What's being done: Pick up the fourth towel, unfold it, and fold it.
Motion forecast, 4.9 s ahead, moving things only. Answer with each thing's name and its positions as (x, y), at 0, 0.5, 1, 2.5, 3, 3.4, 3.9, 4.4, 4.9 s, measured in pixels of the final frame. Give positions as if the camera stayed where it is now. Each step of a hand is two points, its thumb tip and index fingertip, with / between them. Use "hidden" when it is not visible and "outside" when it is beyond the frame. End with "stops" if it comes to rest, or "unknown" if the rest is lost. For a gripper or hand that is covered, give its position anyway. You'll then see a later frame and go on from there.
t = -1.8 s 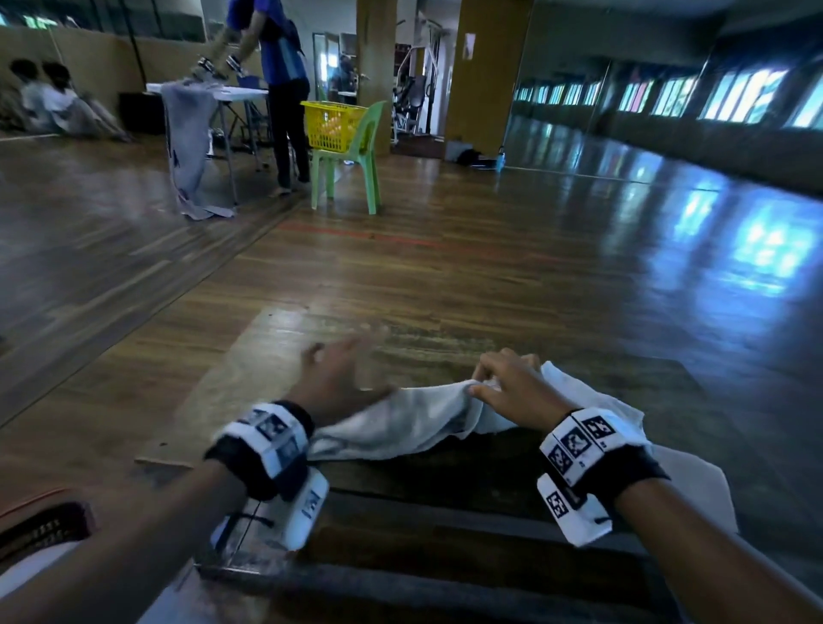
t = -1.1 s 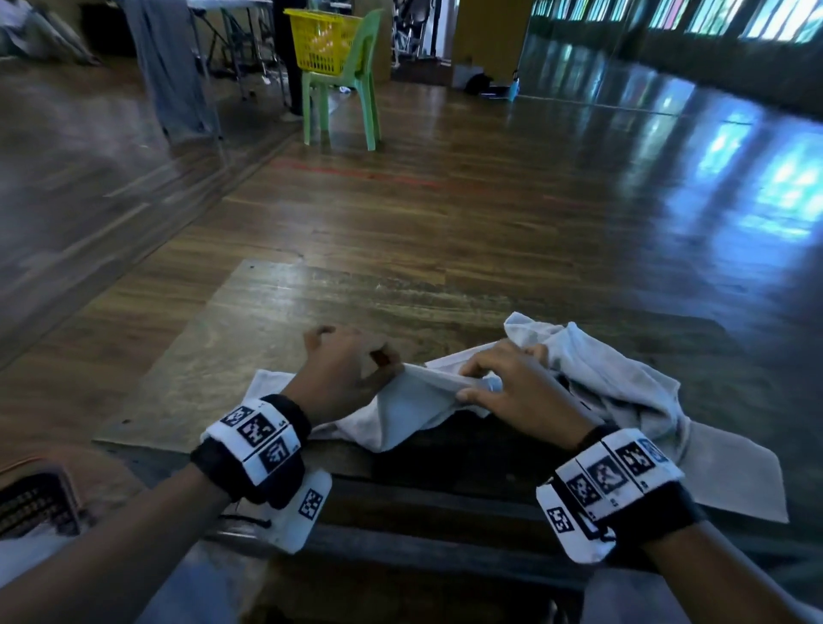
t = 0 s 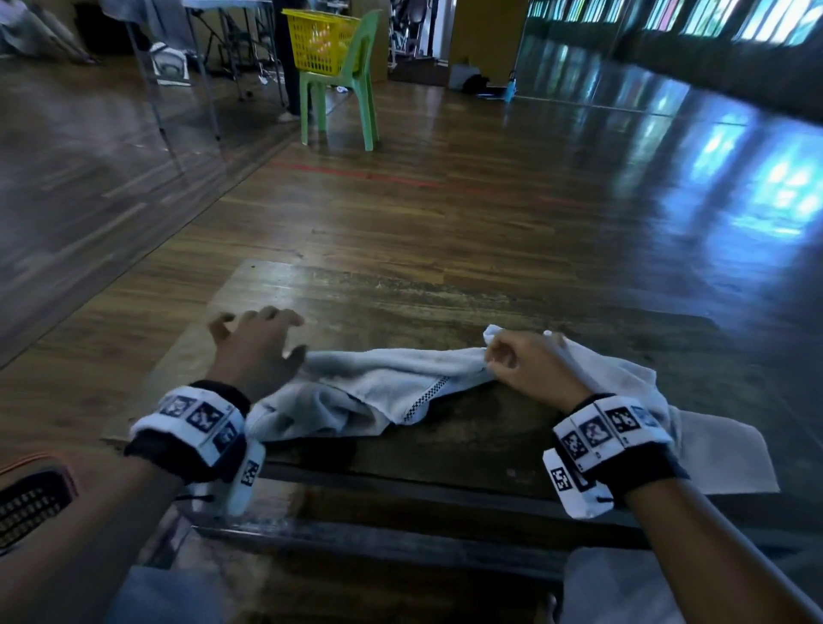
white towel with checkered stripe: (379, 386) (384, 374) (389, 389) (415, 385) (421, 376) (413, 380) (406, 314) (564, 9) (492, 170)
left hand: (303, 344)/(304, 324) (398, 402)/(394, 399) (389, 349)/(384, 357) (425, 333)/(420, 336) (356, 315)/(352, 320) (332, 308)/(331, 311) (175, 23)/(171, 13) unknown
right hand: (490, 361)/(488, 360) (417, 409)/(425, 382) (403, 401)/(417, 377) (437, 366)/(443, 366) (535, 376)/(536, 371) (555, 370)/(552, 367) (706, 119)/(674, 131) unknown

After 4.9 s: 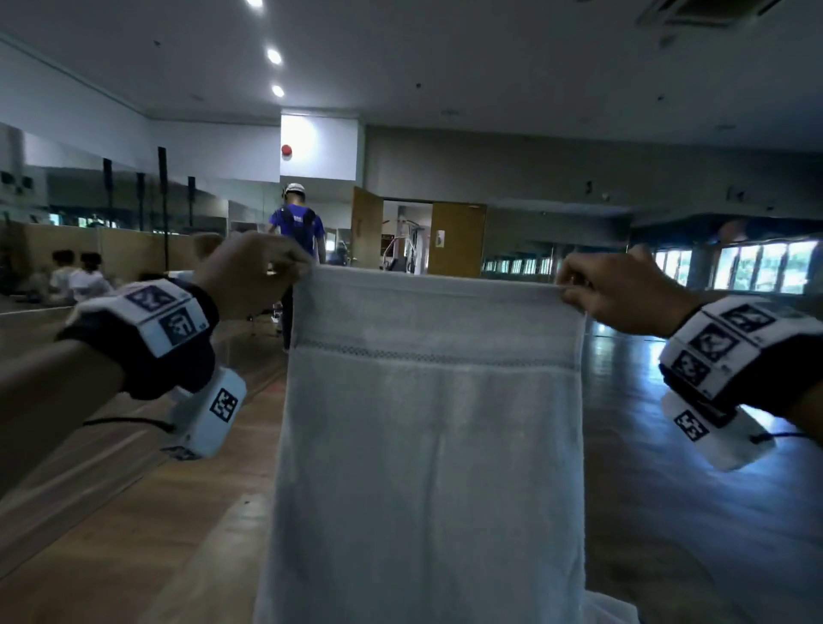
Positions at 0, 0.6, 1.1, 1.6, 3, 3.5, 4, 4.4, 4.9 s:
white towel with checkered stripe: (431, 457) (415, 577) outside outside (419, 593) (421, 573) outside outside outside
left hand: (297, 269)/(307, 264) (319, 446)/(324, 449) outside outside (306, 591)/(306, 585) (295, 455)/(296, 459) (299, 542)/(305, 539) outside outside
right hand: (558, 289)/(561, 287) (516, 446)/(511, 449) outside outside (538, 615)/(532, 604) (568, 487)/(558, 476) (525, 557)/(516, 560) outside outside

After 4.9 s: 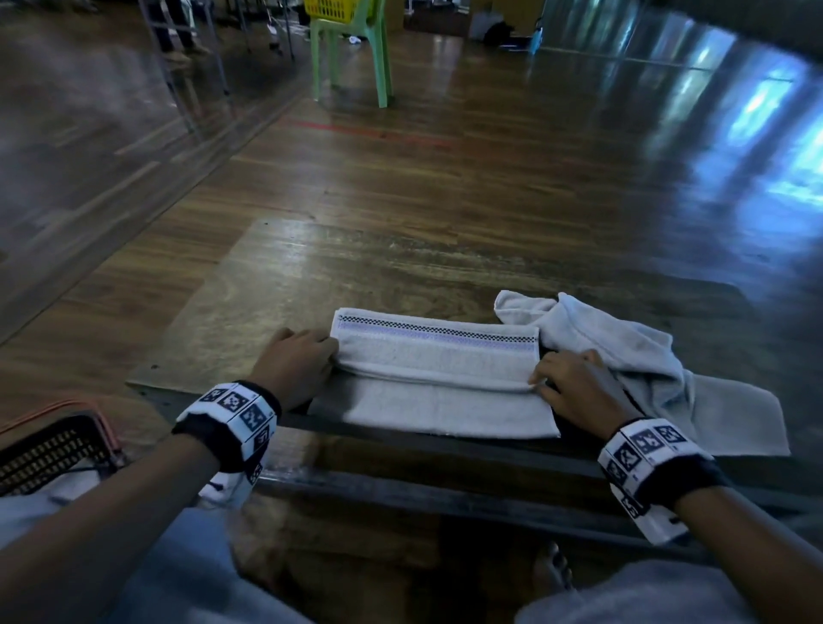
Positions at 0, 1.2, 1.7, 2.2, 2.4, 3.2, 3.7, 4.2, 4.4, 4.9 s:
white towel with checkered stripe: (437, 371) (437, 382) (436, 384) (435, 386) (436, 384) (435, 389) (430, 385) (404, 358) (401, 361) (437, 366)
left hand: (329, 358)/(327, 359) (319, 413)/(325, 406) (315, 433)/(322, 411) (311, 436)/(319, 411) (315, 417)/(319, 405) (334, 327)/(329, 328) (413, 399)/(398, 365) (427, 421)/(435, 401) (462, 466)/(464, 435) (509, 438)/(508, 423)
right hand: (538, 388)/(532, 385) (561, 441)/(547, 424) (551, 462)/(542, 429) (554, 456)/(545, 435) (558, 437)/(550, 421) (543, 346)/(540, 350) (451, 401)/(460, 360) (507, 359)/(508, 355) (505, 363)/(509, 358) (542, 356)/(540, 352)

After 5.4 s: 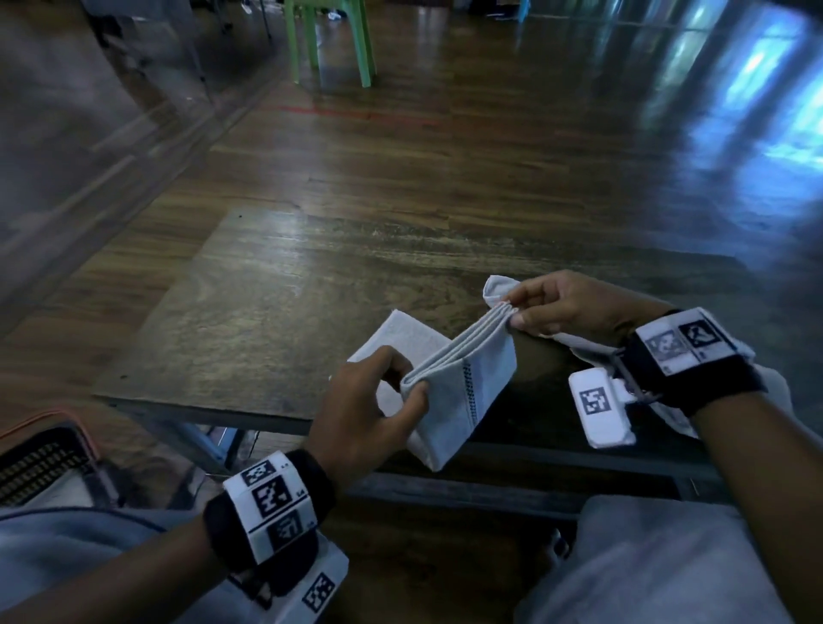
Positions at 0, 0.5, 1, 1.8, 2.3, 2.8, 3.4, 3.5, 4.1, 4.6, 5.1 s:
white towel with checkered stripe: (444, 383) (407, 379) (402, 378) (401, 399) (398, 406) (399, 406) (395, 376) (395, 376) (395, 376) (399, 383) (336, 396)
left hand: (428, 385)/(418, 384) (349, 370)/(336, 382) (339, 369)/(330, 377) (324, 361)/(316, 363) (342, 343)/(342, 345) (381, 410)/(366, 364) (369, 357)/(361, 322) (354, 355)/(354, 320) (350, 364)/(343, 355) (344, 381)/(332, 346) (227, 390)/(228, 338)
right hand: (511, 331)/(493, 315) (401, 304)/(400, 305) (393, 303)/(393, 302) (414, 334)/(413, 335) (436, 351)/(433, 348) (409, 387)/(425, 354) (409, 357)/(420, 323) (415, 355)/(424, 320) (431, 362)/(440, 373) (438, 352)/(441, 346) (407, 367)/(408, 342)

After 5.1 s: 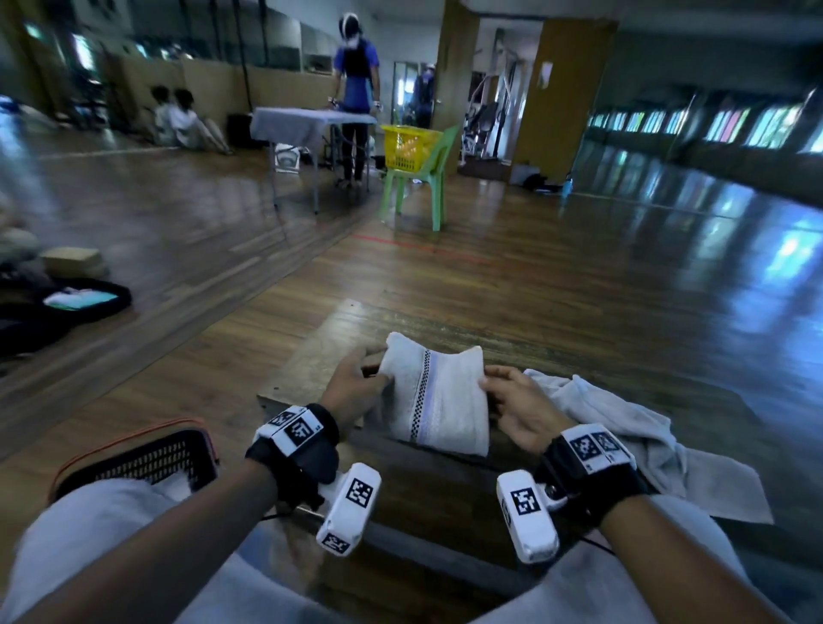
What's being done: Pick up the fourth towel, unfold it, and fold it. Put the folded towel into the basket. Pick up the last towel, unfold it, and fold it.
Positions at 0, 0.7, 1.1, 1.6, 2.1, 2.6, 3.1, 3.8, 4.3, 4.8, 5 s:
white towel with checkered stripe: (433, 395) (193, 426) (115, 515) (150, 523) (150, 510) (154, 513) (138, 505) hidden hidden hidden hidden
left hand: (386, 374)/(390, 349) (111, 434)/(112, 397) (33, 536)/(36, 508) (99, 537)/(97, 521) (110, 521)/(102, 510) (139, 511)/(118, 499) (113, 497)/(95, 515) (206, 305)/(193, 303) (470, 319)/(456, 316) (632, 442)/(619, 434) (650, 470)/(642, 465)
right hand: (477, 383)/(478, 372) (250, 381)/(226, 368) (164, 462)/(144, 456) (185, 496)/(172, 488) (172, 485)/(172, 470) (160, 501)/(172, 473) (149, 479)/(175, 476) (276, 298)/(291, 291) (510, 341)/(519, 347) (708, 472)/(701, 481) (694, 503)/(695, 498)

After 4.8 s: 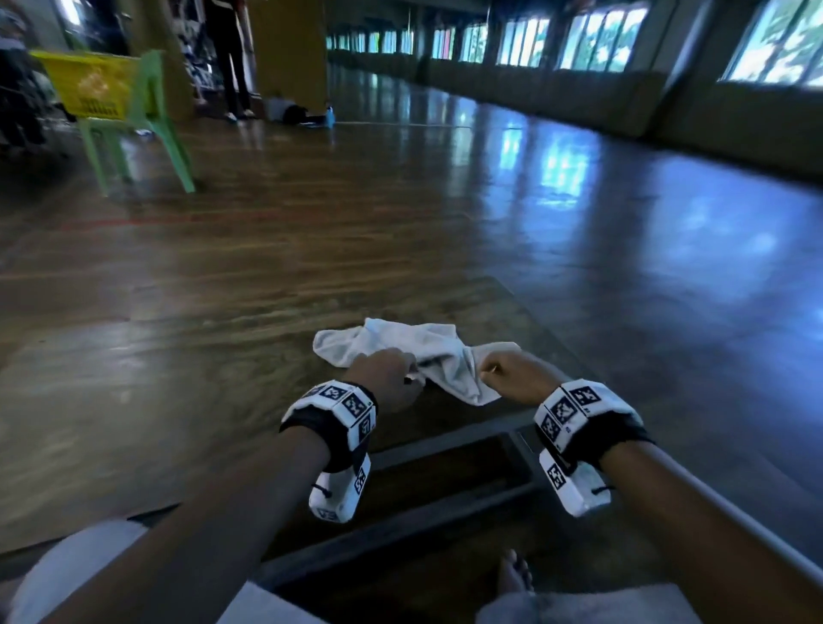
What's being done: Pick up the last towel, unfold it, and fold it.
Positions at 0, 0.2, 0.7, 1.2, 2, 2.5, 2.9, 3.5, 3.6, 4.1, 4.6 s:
white towel with checkered stripe: (418, 350) (418, 350) (428, 350) (431, 349) (416, 342) (297, 279) (195, 166) (208, 140) (229, 178) (278, 272) (300, 401)
left hand: (421, 378)/(410, 373) (445, 392)/(440, 389) (464, 365)/(472, 358) (452, 376)/(462, 372) (348, 291)/(341, 292) outside unknown
right hand: (484, 376)/(482, 384) (484, 403)/(485, 395) (472, 389)/(480, 397) (481, 374)/(489, 376) (496, 284)/(502, 282) (402, 88)/(411, 74) outside outside outside (373, 67)/(364, 69) (397, 401)/(388, 407)

